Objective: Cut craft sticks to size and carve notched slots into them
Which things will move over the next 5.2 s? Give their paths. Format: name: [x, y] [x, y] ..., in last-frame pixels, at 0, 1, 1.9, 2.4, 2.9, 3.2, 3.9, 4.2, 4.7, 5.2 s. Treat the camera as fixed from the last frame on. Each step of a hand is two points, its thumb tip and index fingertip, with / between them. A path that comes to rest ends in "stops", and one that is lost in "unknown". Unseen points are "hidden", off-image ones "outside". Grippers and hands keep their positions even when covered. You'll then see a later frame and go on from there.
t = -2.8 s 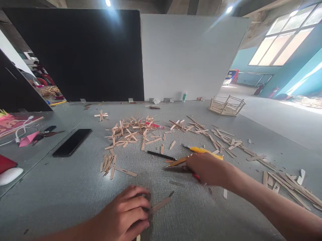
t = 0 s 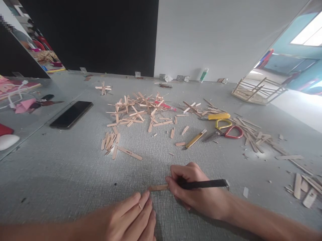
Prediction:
black pen: [201, 184] [201, 184] [218, 170] [201, 186] [201, 188] [201, 187] [200, 186] [202, 180] [201, 181] [206, 176]
right hand: [166, 178]/[182, 192] [167, 180]/[184, 192] [172, 165]/[188, 179] [165, 180]/[181, 193] [165, 181]/[182, 193] [166, 180]/[183, 192] [167, 181]/[183, 193] [167, 179]/[184, 191] [167, 178]/[184, 191] [167, 176]/[183, 186]

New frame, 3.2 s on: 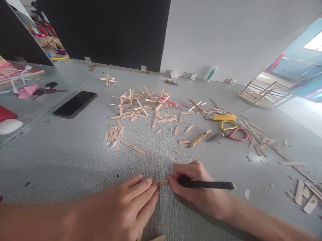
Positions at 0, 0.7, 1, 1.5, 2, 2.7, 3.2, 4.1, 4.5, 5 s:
black pen: [206, 185] [204, 184] [206, 179] [205, 179] [211, 175] [213, 171] [214, 176] [203, 184] stops
left hand: [152, 215]/[158, 196] [153, 213]/[158, 195] [152, 211]/[159, 194] [152, 209]/[159, 195] [150, 193]/[160, 192] [141, 184]/[152, 179] [143, 176]/[148, 187] [154, 212]/[161, 205] [151, 224]/[161, 210] [150, 229]/[160, 214]
right hand: [169, 176]/[186, 188] [170, 177]/[186, 190] [170, 175]/[187, 188] [170, 174]/[186, 188] [170, 172]/[186, 183] [172, 165]/[186, 176] [173, 169]/[186, 181] [167, 179]/[185, 189] stops

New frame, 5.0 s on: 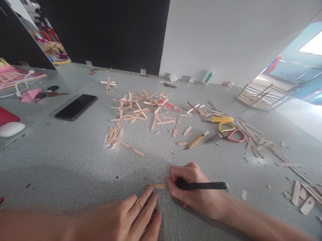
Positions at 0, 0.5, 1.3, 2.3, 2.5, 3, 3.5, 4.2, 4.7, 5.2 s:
left hand: [148, 229]/[159, 215] [150, 228]/[158, 216] [153, 217]/[160, 205] [154, 219]/[159, 204] [154, 223]/[159, 206] [153, 222]/[160, 205] [157, 221]/[159, 205] [159, 224]/[159, 204] [159, 222]/[159, 205] [160, 221]/[159, 203]

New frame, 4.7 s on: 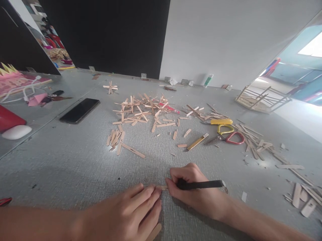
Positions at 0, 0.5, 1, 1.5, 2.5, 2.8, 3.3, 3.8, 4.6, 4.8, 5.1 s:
black pen: [199, 185] [201, 183] [200, 182] [200, 181] [200, 181] [198, 178] [198, 181] [199, 179] [197, 180] [196, 180] [200, 181]
left hand: [159, 222]/[159, 205] [160, 221]/[159, 204] [159, 221]/[160, 205] [162, 222]/[160, 205] [156, 222]/[159, 206] [159, 220]/[160, 203] [161, 222]/[160, 204] [159, 223]/[160, 207] [159, 225]/[161, 207] [158, 224]/[160, 205] [153, 217]/[159, 205]

